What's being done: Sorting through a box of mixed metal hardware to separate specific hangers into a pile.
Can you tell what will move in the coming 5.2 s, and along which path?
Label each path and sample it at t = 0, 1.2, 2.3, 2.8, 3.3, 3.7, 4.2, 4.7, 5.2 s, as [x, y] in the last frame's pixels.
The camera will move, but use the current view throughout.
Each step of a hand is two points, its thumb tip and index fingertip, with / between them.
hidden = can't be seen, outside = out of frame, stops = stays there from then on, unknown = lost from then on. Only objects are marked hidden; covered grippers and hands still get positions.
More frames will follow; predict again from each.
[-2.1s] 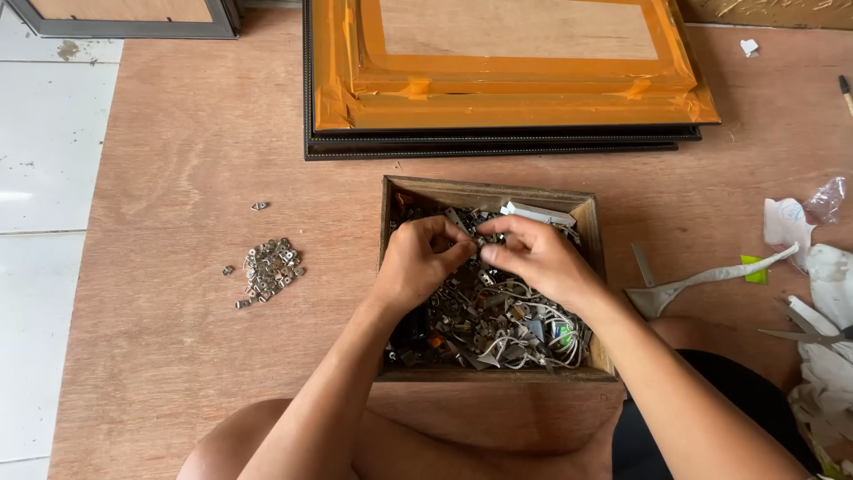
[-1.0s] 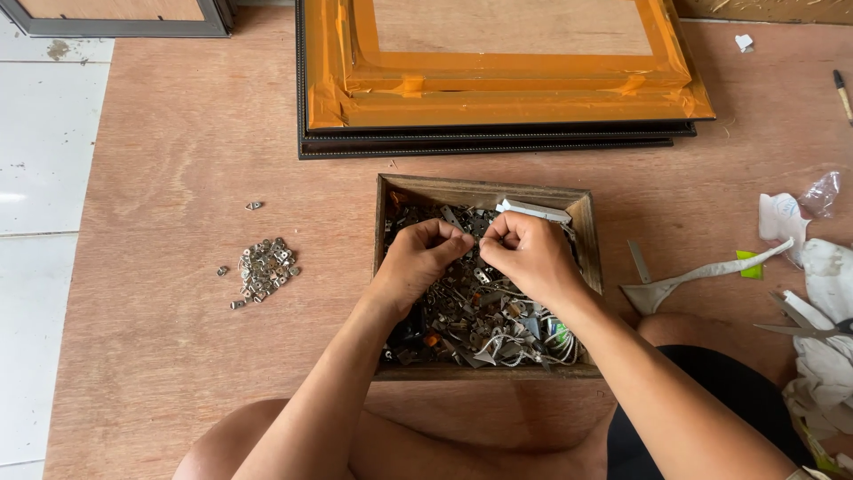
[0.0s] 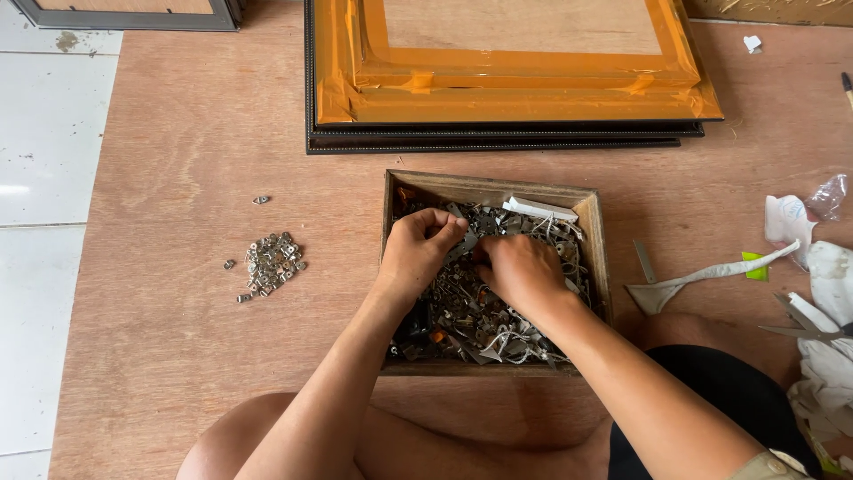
small metal hanger: hidden hidden hidden hidden hidden [488, 239] [473, 241] stops
left hand: [461, 223]/[464, 231] [458, 228]/[462, 232] [459, 243]/[461, 243] [459, 240]/[459, 240] [460, 241]/[459, 240] [461, 243]/[463, 245] [463, 244]/[469, 254] [465, 244]/[467, 252] [464, 245]/[465, 246]
right hand: [489, 268]/[490, 259] [486, 258]/[482, 253] [476, 243]/[470, 246] [485, 261]/[477, 252] [478, 277]/[488, 278] [495, 239]/[485, 241] [480, 243]/[474, 242] [480, 238]/[476, 228] [475, 242]/[474, 235]

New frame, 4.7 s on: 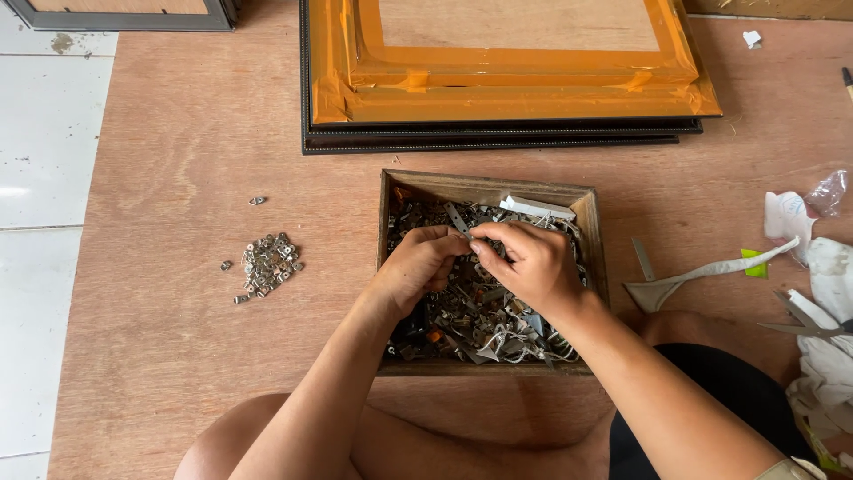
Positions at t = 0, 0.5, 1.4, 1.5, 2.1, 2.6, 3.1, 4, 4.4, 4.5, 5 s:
flat gray metal bracket with holes: [457, 220] [457, 220] [457, 220] [457, 220] [457, 220] [445, 250] [448, 268] hidden hidden hidden hidden
left hand: [462, 245]/[465, 253] [462, 245]/[463, 246] [471, 239]/[475, 244] [472, 239]/[473, 243] [440, 206]/[457, 210] [427, 200]/[449, 204] [433, 244]/[445, 210] [470, 198]/[488, 198] [445, 200]/[464, 199] [456, 203]/[474, 203] [473, 241]/[496, 248]
right hand: [477, 238]/[473, 228] [473, 243]/[472, 236] [479, 229]/[478, 243] [477, 230]/[475, 248] [546, 200]/[543, 205] [472, 296]/[471, 288] [502, 286]/[491, 279] [532, 278]/[528, 269] [470, 280]/[475, 273] [473, 280]/[477, 281] [503, 252]/[492, 250]

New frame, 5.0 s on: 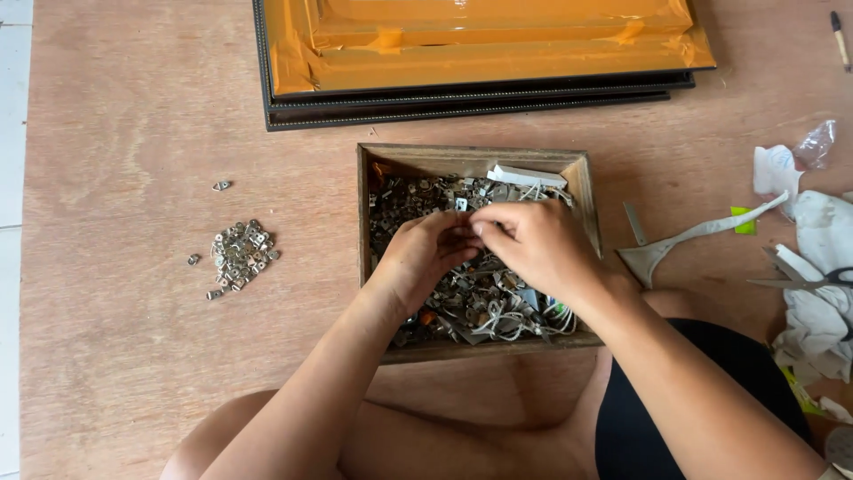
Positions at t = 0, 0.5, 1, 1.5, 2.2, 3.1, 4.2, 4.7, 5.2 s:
left hand: [452, 211]/[476, 218] [440, 202]/[463, 212] [480, 202]/[493, 220] [481, 215]/[490, 211] [484, 213]/[486, 210] [413, 172]/[423, 162] [400, 173]/[416, 167] [406, 175]/[423, 170] [405, 176]/[422, 172]
right hand: [484, 221]/[473, 219] [492, 290]/[483, 282] [491, 223]/[486, 209] [501, 220]/[495, 207] [500, 220]/[497, 211] [520, 182]/[511, 171] [491, 234]/[490, 230] [497, 219]/[489, 213] [486, 237]/[490, 234]

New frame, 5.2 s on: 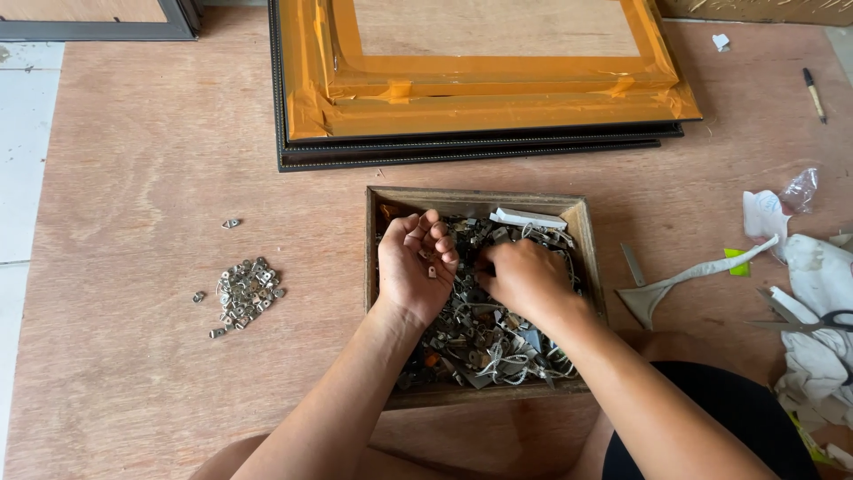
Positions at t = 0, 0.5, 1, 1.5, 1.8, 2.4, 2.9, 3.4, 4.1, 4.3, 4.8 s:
handful of small metal hangers: [429, 263] [450, 274] [434, 266] [431, 266] hidden hidden hidden [449, 227] [468, 244] [461, 247] [440, 249]
small metal hanger: hidden hidden hidden hidden [506, 252] [509, 249] hidden hidden [296, 283] stops
left hand: [413, 216]/[430, 213] [457, 223]/[482, 225] [417, 214]/[421, 231] [416, 213]/[420, 228] [480, 230]/[488, 245] [509, 256]/[507, 250] [452, 219]/[457, 244] [434, 200]/[456, 206] [447, 207]/[502, 199] [456, 209]/[483, 205] [424, 201]/[432, 215]
right hand: [490, 277]/[494, 274] [504, 221]/[501, 214] [507, 264]/[497, 261] [489, 264]/[493, 270] [508, 263]/[505, 258] [512, 230]/[502, 255] [355, 162]/[364, 187] [226, 219]/[212, 218] [467, 280]/[460, 266] [492, 232]/[481, 224] [523, 218]/[535, 210]

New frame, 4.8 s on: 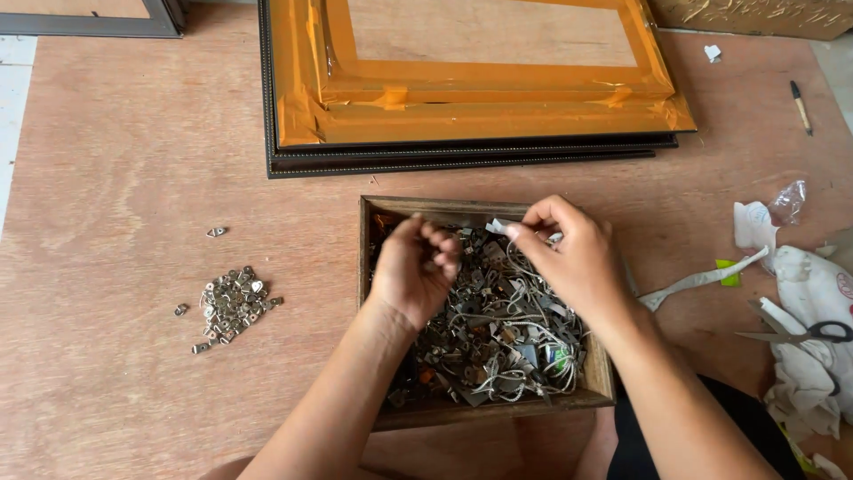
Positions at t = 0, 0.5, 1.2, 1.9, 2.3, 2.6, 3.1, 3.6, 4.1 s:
white plastic strip: [513, 231] [532, 250] [478, 312] [467, 321] stops
white plastic strip: hidden [480, 272] [428, 343] stops
left hand: [412, 214]/[421, 229] [397, 210]/[393, 234] [414, 200]/[412, 227] [443, 299]/[460, 304] [433, 222]/[460, 223] [447, 225]/[469, 234] [425, 219]/[429, 234] [422, 217]/[429, 229] [417, 218]/[424, 231]
right hand: [514, 235]/[526, 226] [473, 286]/[497, 276] [521, 305]/[505, 289] [477, 257]/[473, 252] [525, 242]/[518, 237] [508, 230]/[498, 224] [517, 266]/[507, 262] [496, 298]/[478, 293] [510, 285]/[484, 277]

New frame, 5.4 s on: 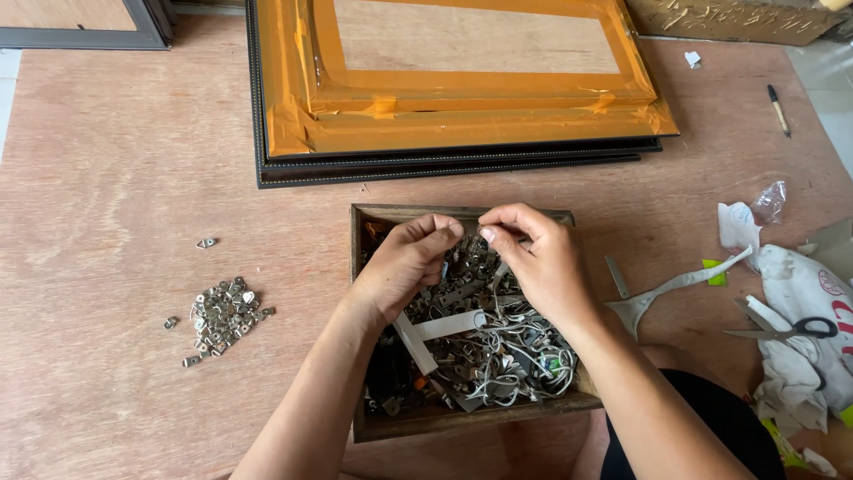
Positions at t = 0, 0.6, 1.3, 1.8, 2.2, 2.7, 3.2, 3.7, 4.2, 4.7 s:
small metal hanger: hidden hidden hidden hidden hidden hidden [496, 266] [489, 252] [483, 256] [479, 244]
left hand: [455, 231]/[463, 232] [442, 209]/[450, 246] [475, 231]/[473, 234] [441, 234]/[442, 229] [441, 229]/[444, 225] [446, 230]/[450, 227] [462, 258]/[471, 250] [477, 258]/[483, 250] [478, 252]/[483, 243] [479, 246]/[479, 233]
right hand: [489, 231]/[482, 219] [468, 242]/[464, 218] [482, 226]/[480, 235] [477, 264]/[474, 261] [469, 277]/[467, 272] [485, 288]/[480, 286] [503, 266]/[499, 260] [502, 251]/[496, 241] [494, 245]/[480, 238] [488, 250]/[474, 245]

